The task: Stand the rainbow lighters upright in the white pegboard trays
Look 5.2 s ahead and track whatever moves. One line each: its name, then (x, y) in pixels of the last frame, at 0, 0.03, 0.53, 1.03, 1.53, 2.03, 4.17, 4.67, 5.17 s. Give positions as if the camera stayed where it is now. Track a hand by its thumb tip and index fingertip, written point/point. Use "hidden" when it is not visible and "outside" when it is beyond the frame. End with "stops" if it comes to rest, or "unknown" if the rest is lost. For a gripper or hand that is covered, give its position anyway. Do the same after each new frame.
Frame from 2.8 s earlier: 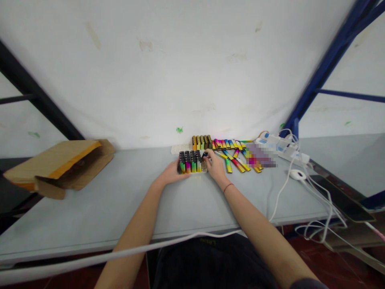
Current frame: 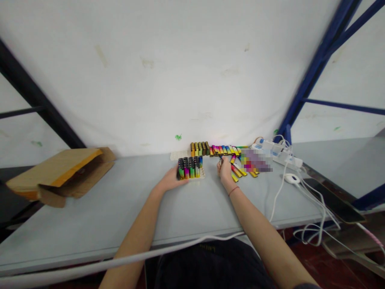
green rainbow lighter: (234, 176) (234, 176) (234, 176) (234, 176) (234, 176) (234, 176) hidden hidden (214, 165)

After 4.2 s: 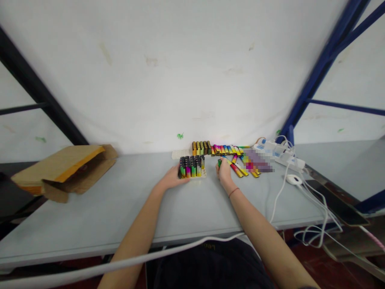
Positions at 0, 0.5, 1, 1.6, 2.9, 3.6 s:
green rainbow lighter: hidden hidden (216, 164) (210, 163) (204, 164) (203, 164)

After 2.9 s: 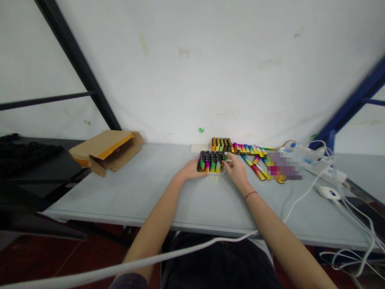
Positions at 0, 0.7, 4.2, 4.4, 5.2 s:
red rainbow lighter: (259, 173) (259, 173) hidden (240, 160) (226, 161)
right hand: (223, 162)/(223, 157) (239, 161)/(239, 154) unknown

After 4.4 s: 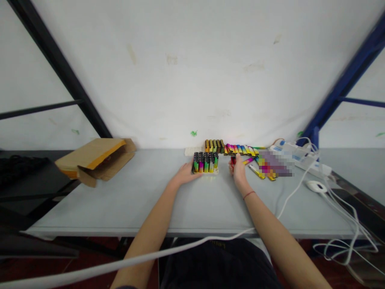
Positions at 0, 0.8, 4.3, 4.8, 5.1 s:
red rainbow lighter: (233, 161) (219, 163) stops
right hand: (235, 153)/(230, 162) (218, 164)/(217, 159) unknown

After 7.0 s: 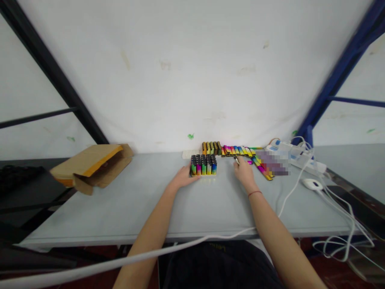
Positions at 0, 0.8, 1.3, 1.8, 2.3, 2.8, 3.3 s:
white tray filled with rainbow lighters: (203, 167) (197, 167) (168, 165) (170, 161) (183, 152) (191, 150) (192, 149)
white pegboard tray: (191, 153) (191, 153) (190, 154) (196, 164) (205, 171) (208, 171) (209, 171)
blue rainbow lighter: (214, 169) (208, 169) (179, 165) (180, 160) (191, 152) (199, 151) (200, 150)
silver-yellow rainbow lighter: (237, 161) (239, 165) (243, 170) stops
left hand: (200, 177)/(198, 167) (193, 178)/(190, 167) (167, 176)/(163, 166) (169, 171)/(164, 163) (180, 161)/(178, 155) (187, 158)/(184, 152) (189, 157)/(183, 147)
right hand: (235, 164)/(235, 159) (241, 165)/(241, 162) (191, 159)/(190, 154) (198, 172)/(197, 172) (206, 183)/(206, 181) (213, 180)/(209, 179) (216, 175)/(214, 174)

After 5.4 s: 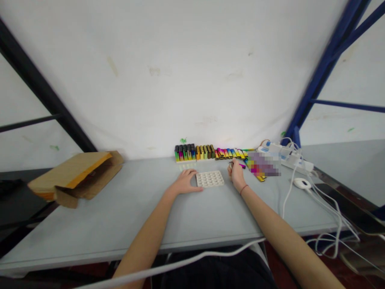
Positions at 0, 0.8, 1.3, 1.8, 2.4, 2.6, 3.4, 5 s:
silver-yellow rainbow lighter: (231, 165) (206, 172) (202, 172) (200, 170) stops
magenta rainbow lighter: (241, 166) (241, 166) (241, 166) (234, 166) (225, 165) (222, 166) (234, 165) (233, 166)
right hand: (232, 159)/(233, 167) (206, 174)/(203, 171) (204, 174)/(200, 170) (229, 166)/(227, 156) (226, 167)/(224, 162) (222, 162)/(223, 162) (235, 159)/(235, 168) (234, 161)/(232, 170)

